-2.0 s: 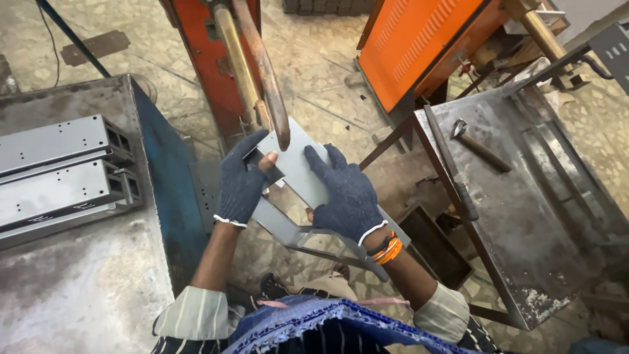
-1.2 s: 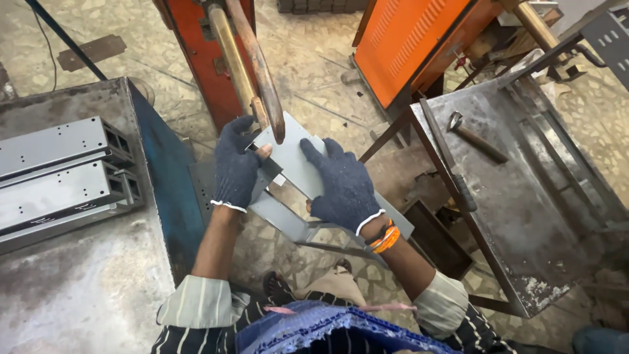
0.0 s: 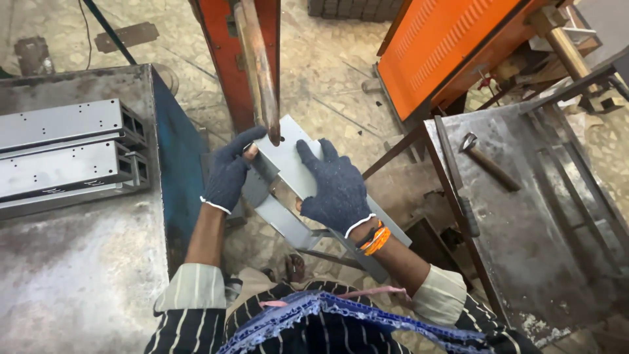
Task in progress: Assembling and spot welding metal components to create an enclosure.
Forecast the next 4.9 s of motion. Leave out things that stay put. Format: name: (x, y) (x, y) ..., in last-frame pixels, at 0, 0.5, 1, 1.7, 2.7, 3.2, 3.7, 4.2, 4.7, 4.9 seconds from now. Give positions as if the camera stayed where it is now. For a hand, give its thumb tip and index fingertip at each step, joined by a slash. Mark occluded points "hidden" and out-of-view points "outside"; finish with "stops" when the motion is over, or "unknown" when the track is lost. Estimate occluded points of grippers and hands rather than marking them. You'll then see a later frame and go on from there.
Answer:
left hand: (256, 149)/(261, 136) (257, 145)/(264, 135) (258, 144)/(265, 135) (262, 144)/(266, 133) (262, 143)/(270, 134) (262, 140)/(269, 132) (261, 141)/(270, 135) (262, 145)/(264, 136) (290, 160)/(260, 137) (281, 157)/(261, 138)

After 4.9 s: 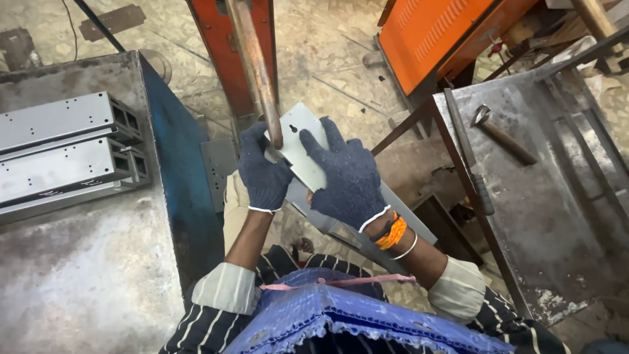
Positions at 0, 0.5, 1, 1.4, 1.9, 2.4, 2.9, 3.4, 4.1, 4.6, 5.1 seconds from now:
grey sheet-metal enclosure frame: (314, 180) (315, 182) (316, 183) (318, 185) (310, 173) (319, 176) (331, 166) (334, 166) (321, 189) (323, 186) (328, 189)
left hand: (287, 145)/(265, 126) (298, 144)/(268, 127) (297, 147)/(268, 128) (297, 145)/(268, 130) (300, 141)/(266, 115) (305, 160)/(268, 119) (309, 163)/(269, 136) (315, 160)/(269, 137) (304, 185)/(280, 140) (308, 178)/(292, 135) (310, 174)/(283, 138)
right hand: (315, 196)/(302, 133) (313, 198)/(303, 136) (312, 197)/(305, 136) (314, 197)/(305, 136) (307, 184)/(301, 123) (310, 181)/(303, 129) (324, 174)/(303, 132) (344, 184)/(307, 133) (314, 212)/(339, 140) (304, 201)/(349, 137) (308, 190)/(323, 141)

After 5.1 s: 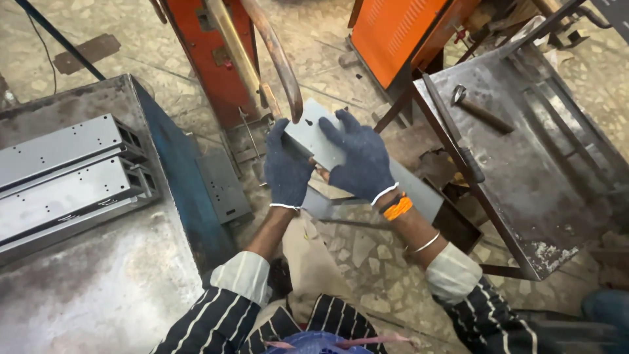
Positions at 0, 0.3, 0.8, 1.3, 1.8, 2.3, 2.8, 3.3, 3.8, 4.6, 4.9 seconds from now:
grey sheet-metal enclosure frame: (334, 165) (335, 159) (335, 154) (340, 165) (345, 184) (394, 191) (423, 134) (416, 126) (408, 123) stops
hammer: (482, 111) (482, 111) (482, 111) (482, 111) (482, 111) (482, 111) (482, 111) (482, 111) (454, 110) (525, 82) (506, 93)
small flat metal strip: hidden hidden hidden hidden hidden (335, 167) (374, 103) (387, 92) stops
left hand: (315, 157)/(287, 125) (318, 156)/(280, 124) (315, 156)/(281, 125) (316, 156)/(286, 120) (320, 180)/(289, 143) (334, 176)/(333, 167) (363, 110)/(362, 117) (379, 95)/(376, 107) stops
right hand: (317, 167)/(325, 121) (325, 164)/(318, 117) (323, 160)/(315, 116) (329, 172)/(324, 122) (336, 194)/(330, 145) (397, 202)/(397, 152) (481, 153)/(504, 94) (480, 103)/(477, 89) (455, 122)/(464, 117) (526, 96)/(527, 80) (518, 102)/(510, 92)

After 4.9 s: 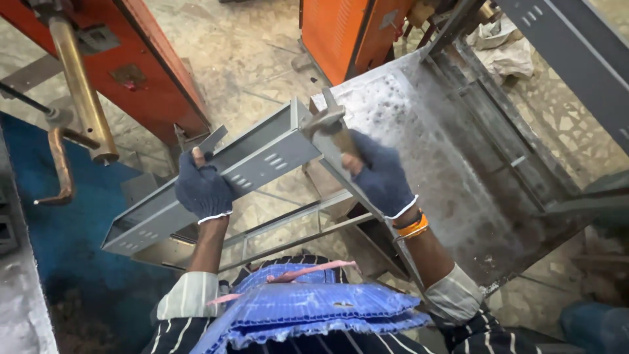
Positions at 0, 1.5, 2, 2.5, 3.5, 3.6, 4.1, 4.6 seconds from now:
grey sheet-metal enclosure frame: (251, 172) (240, 188) (232, 196) (231, 198) (178, 233) (186, 232) (136, 256) (155, 246)
hammer: (340, 138) (326, 145) (367, 119) (368, 124) (371, 132) stops
small flat metal strip: (211, 140) (179, 159) (197, 166) (199, 172) (139, 218) (153, 210) (185, 210) outside
left hand: (194, 149)/(204, 159) (183, 170)/(195, 177) (183, 178)/(191, 186) (187, 186)/(191, 190) (130, 236)/(128, 241) (154, 235)/(142, 229) (180, 225)/(172, 223) outside
right hand: (351, 150)/(350, 133) (325, 164)/(332, 150) (367, 128)/(371, 114) (332, 112)/(332, 94) (222, 223)/(232, 208) (235, 216)/(241, 202) (189, 247)/(194, 237) (194, 242)/(212, 231)

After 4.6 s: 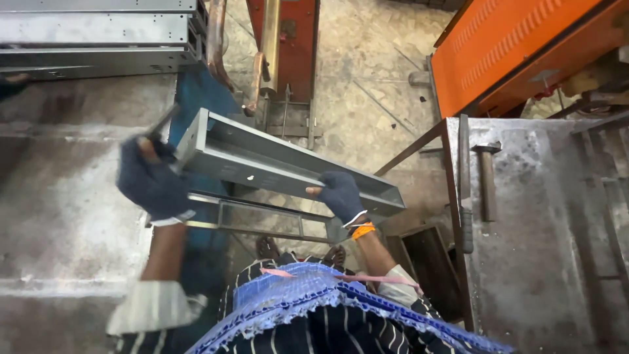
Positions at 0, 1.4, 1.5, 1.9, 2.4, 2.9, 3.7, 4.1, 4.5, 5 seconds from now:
grey sheet-metal enclosure frame: (275, 175) (212, 179) (210, 165) (199, 151) (201, 141) (183, 142) (201, 142) (202, 141) (202, 140) (205, 136)
small flat metal strip: (163, 121) (191, 124) (195, 112) (198, 91) (200, 86) (206, 123) (267, 80) (264, 75) hidden hidden
left hand: (142, 136)/(160, 145) (165, 129)/(184, 139) (169, 113)/(189, 130) (171, 86)/(188, 106) (173, 81)/(190, 101) (189, 127)/(198, 118) (208, 101)/(199, 69) (208, 102)/(200, 71) (209, 104)/(198, 73) (214, 92)/(206, 64)
right hand: (307, 190)/(323, 189) (243, 168)/(269, 102) (240, 155)/(268, 93) (231, 128)/(260, 67) (229, 125)/(264, 67) (209, 134)/(235, 111) (273, 92)/(271, 76) (265, 79)/(261, 63) (254, 60)/(251, 59) (255, 55)/(246, 56)

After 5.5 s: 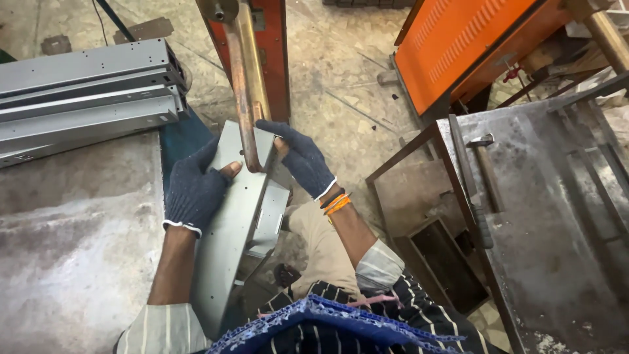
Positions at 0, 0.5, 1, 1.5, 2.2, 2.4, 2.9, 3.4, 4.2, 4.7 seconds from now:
grey sheet-metal enclosure frame: (239, 211) (235, 218) (228, 218) (232, 221) (231, 225) (233, 224) (233, 224) (234, 219) (241, 212) (236, 216)
left hand: (239, 167)/(216, 140) (237, 170)/(222, 146) (234, 172)/(220, 144) (239, 180)/(220, 150) (238, 183)/(216, 154) (239, 182)/(216, 157) (238, 181)/(219, 154) (239, 180)/(222, 151) (241, 168)/(231, 142) (239, 162)/(232, 139)
right hand: (277, 140)/(263, 124) (276, 145)/(263, 131) (273, 147)/(264, 135) (274, 153)/(268, 142) (255, 181)/(270, 144) (253, 180)/(270, 143) (256, 178)/(271, 142) (255, 178)/(272, 141) (261, 172)/(278, 135) (264, 170)/(281, 135)

